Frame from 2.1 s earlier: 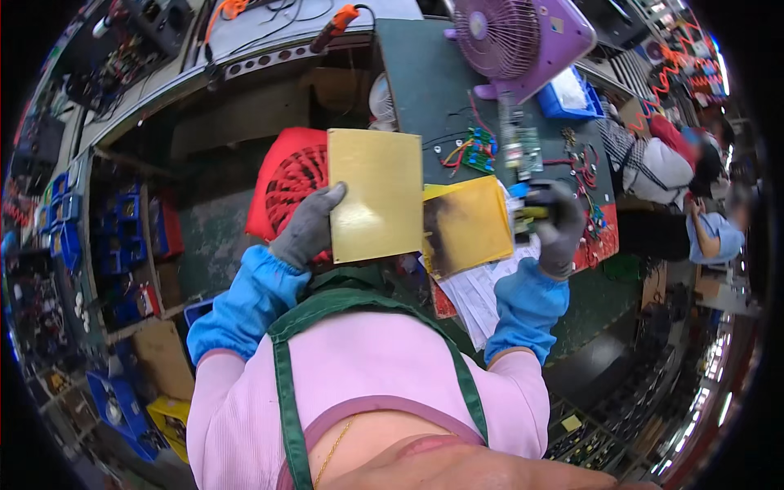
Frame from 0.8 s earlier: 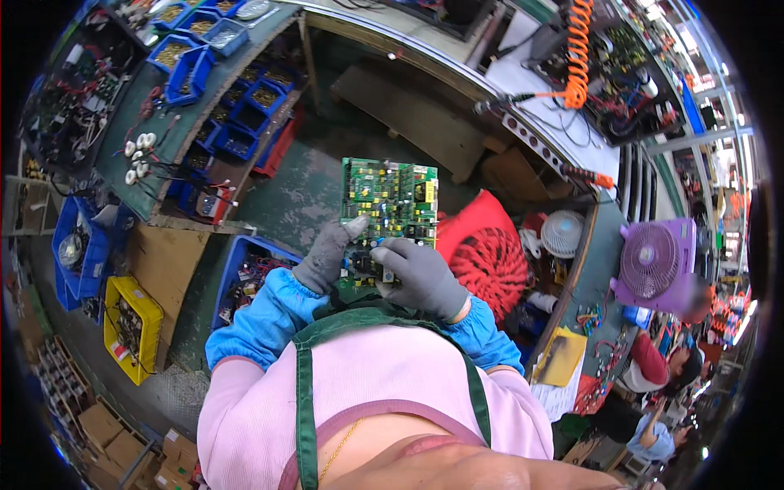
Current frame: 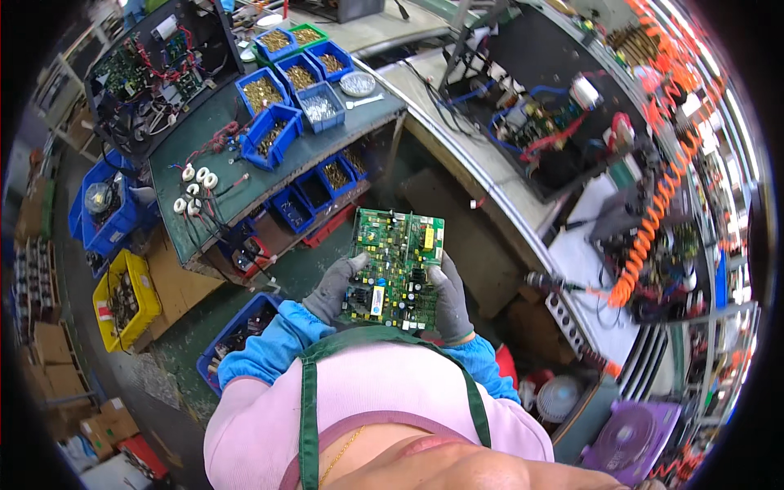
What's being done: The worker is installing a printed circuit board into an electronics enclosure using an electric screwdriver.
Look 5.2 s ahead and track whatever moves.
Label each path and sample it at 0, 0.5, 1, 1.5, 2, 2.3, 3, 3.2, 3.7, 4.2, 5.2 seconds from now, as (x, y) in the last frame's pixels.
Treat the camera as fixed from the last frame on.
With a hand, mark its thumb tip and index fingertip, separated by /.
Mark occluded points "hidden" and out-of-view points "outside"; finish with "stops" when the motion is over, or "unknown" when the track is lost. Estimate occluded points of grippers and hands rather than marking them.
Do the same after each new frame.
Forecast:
green printed circuit board: (396, 267) (441, 169) (485, 172) (493, 233) (492, 241) (496, 232) (507, 225) (547, 233) (505, 169) (483, 128) (495, 123)
open black metal enclosure: (539, 104) (539, 104) (539, 104) (539, 104) (539, 104) (539, 104) (539, 104) (539, 104) (539, 104) (539, 104) (550, 116)
left hand: (362, 256)/(379, 259) (405, 169)/(427, 174) (447, 161)/(460, 184) (485, 206)/(476, 232) (487, 214)/(471, 241) (489, 200)/(481, 232) (494, 206)/(484, 247) (508, 212)/(500, 255) (479, 172)/(486, 183) (457, 124)/(461, 127) (454, 74)/(450, 69)
right hand: (435, 270)/(427, 247) (498, 135)/(462, 127) (524, 165)/(506, 150) (537, 266)/(535, 249) (529, 284)/(529, 278) (559, 287)/(574, 287) (519, 251)/(532, 261) (523, 266)/(540, 271) (507, 202)/(508, 195) (485, 167)/(493, 160) (495, 159)/(507, 159)

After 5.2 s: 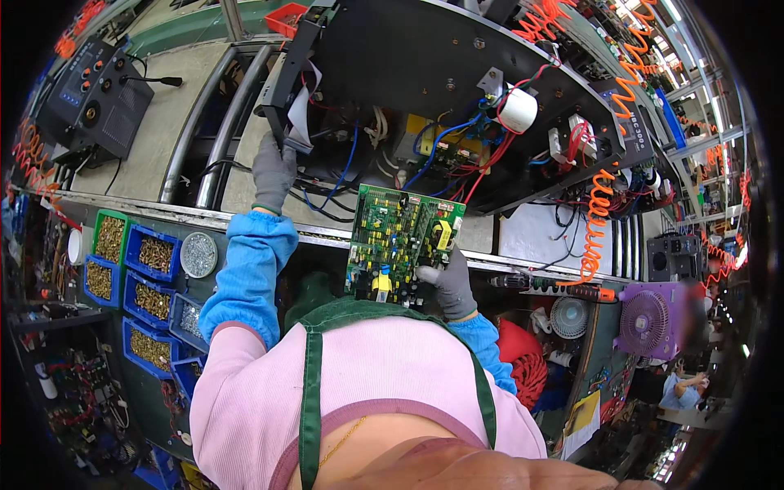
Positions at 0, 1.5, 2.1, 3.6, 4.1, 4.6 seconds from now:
green printed circuit board: (401, 245) (358, 184) (360, 184) (353, 181) (353, 181) (370, 175)
pale yellow insulating sheet: hidden (364, 150) (367, 144) (380, 140) stops
silver power screwdriver: (514, 282) (514, 282) (514, 282) (460, 264) (412, 266) (409, 275)
left hand: (289, 142)/(279, 135) (332, 188)/(319, 170) (336, 206)/(314, 183) (429, 293)/(427, 266) (391, 276)/(388, 244) (324, 168)/(319, 145)
right hand: (421, 270)/(426, 235) (370, 209)/(391, 183) (380, 212)/(409, 194) (485, 283)/(485, 260) (419, 288)/(400, 274) (418, 295)/(403, 282)

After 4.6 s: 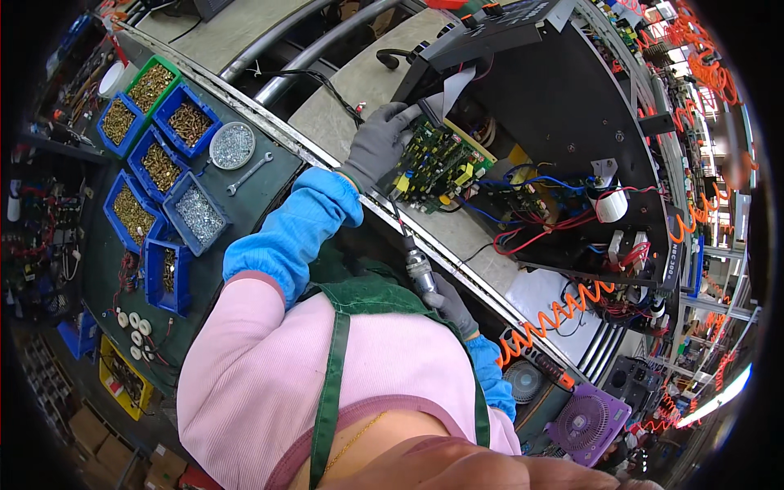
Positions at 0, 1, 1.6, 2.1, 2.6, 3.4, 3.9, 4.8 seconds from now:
silver power screwdriver: (421, 272) (409, 248) (411, 256) (422, 267) (428, 269) stops
left hand: (407, 133)/(417, 110) (154, 180)/(153, 173) (136, 206)/(132, 206) (125, 206)/(122, 210) (303, 135)/(314, 141) (402, 152)/(406, 169) (404, 165)/(407, 173) (399, 154)/(413, 165)
right hand: (429, 298)/(415, 276) (437, 283)/(413, 256) (427, 284)/(410, 265) (434, 295)/(419, 276) (438, 312)/(438, 248) (429, 312)/(438, 252) (427, 311)/(434, 252) (426, 310)/(428, 251)

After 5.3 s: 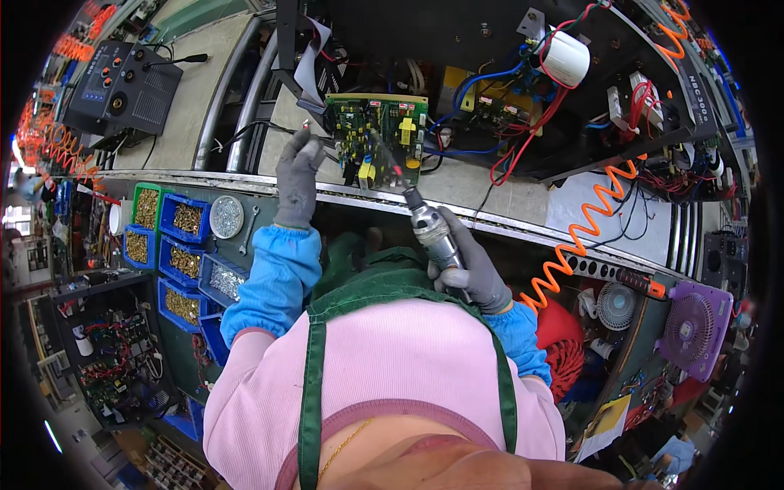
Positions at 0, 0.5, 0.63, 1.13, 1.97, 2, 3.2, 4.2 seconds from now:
green printed circuit board: (376, 140) (382, 140) (381, 139) (348, 156) (406, 39) (408, 34) (459, 221) (472, 232)
pale yellow insulating sheet: (377, 97) (380, 97) (380, 97) (342, 120) outside outside (495, 150) hidden
silver power screwdriver: (432, 233) (456, 227) (455, 227) (476, 229) (556, 258) (554, 254) (561, 155) (574, 168)
left hand: (317, 142)/(317, 129) (359, 144)/(346, 129) (362, 142)/(353, 129) (331, 166)/(319, 150) (372, 56)/(351, 29) (378, 51)/(355, 24) (434, 197)/(454, 200) (433, 200)/(457, 193)
right hand: (445, 279)/(437, 214) (463, 271)/(466, 206) (463, 273)/(465, 208) (486, 282)/(482, 211) (562, 329)/(565, 227) (558, 328)/(562, 226) (515, 206)/(539, 149) (520, 227)/(533, 160)

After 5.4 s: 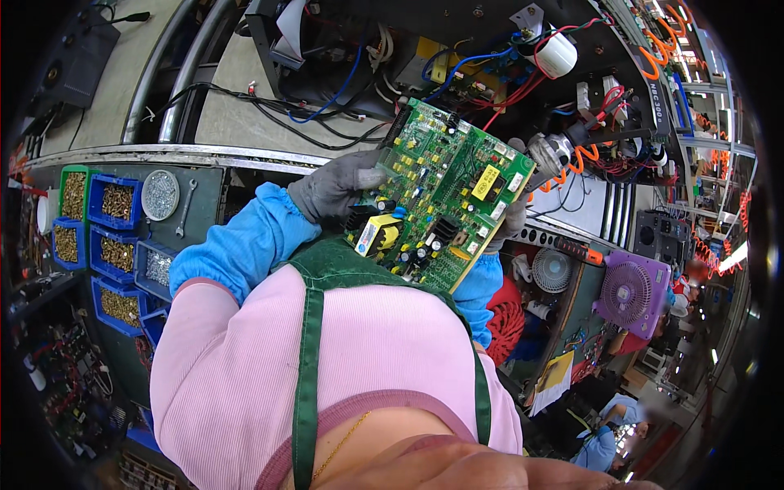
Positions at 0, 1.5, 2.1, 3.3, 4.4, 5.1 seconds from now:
green printed circuit board: (439, 198) (445, 190) (442, 184) (428, 55) outside (415, 43)
silver power screwdriver: (551, 152) (558, 153) (555, 146) (533, 110) (526, 29) (528, 82)
left hand: (386, 174)/(417, 161) (359, 233)/(388, 131) (358, 235)/(389, 157) (371, 124)/(380, 51) (370, 54)/outside (347, 86)/(363, 15)
right hand: (510, 204)/(522, 149) (513, 207)/(515, 139) (518, 198)/(516, 134) (495, 166)/(508, 103) (500, 72)/(502, 26) (511, 135)/(504, 64)

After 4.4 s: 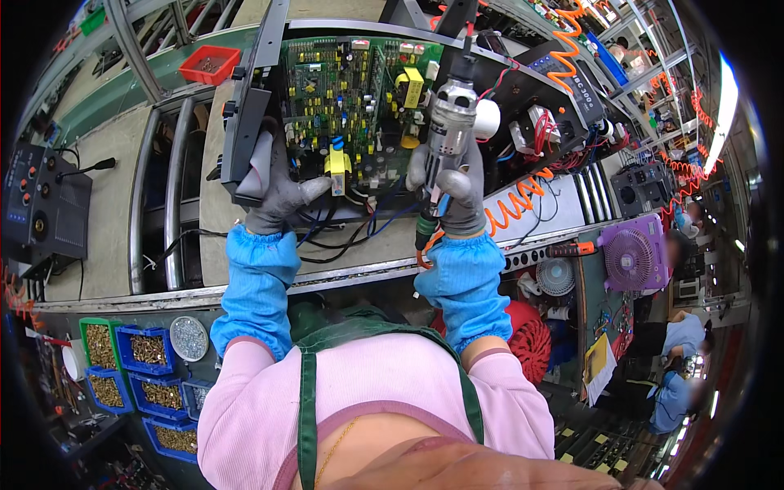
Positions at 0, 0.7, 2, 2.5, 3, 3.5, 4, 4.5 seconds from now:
green printed circuit board: (358, 113) (367, 166) (416, 251) (381, 181) (368, 125) (364, 118) (363, 116) (356, 115)
silver power screwdriver: (451, 120) (467, 164) (514, 188) (483, 159) (465, 108) (457, 102) (469, 101) (443, 98)
left hand: (333, 181)/(297, 123) (328, 223)/(314, 146) (351, 308)/(367, 236) (335, 246)/(325, 181) (340, 189)/(307, 126) (339, 183)/(304, 123) (342, 182)/(305, 123) (338, 179)/(294, 125)
right hand: (442, 178)/(430, 120) (468, 220)/(442, 150) (487, 253)/(477, 185) (468, 214)/(458, 159) (446, 148)/(446, 105) (436, 148)/(441, 100) (448, 148)/(447, 97) (417, 137)/(431, 92)

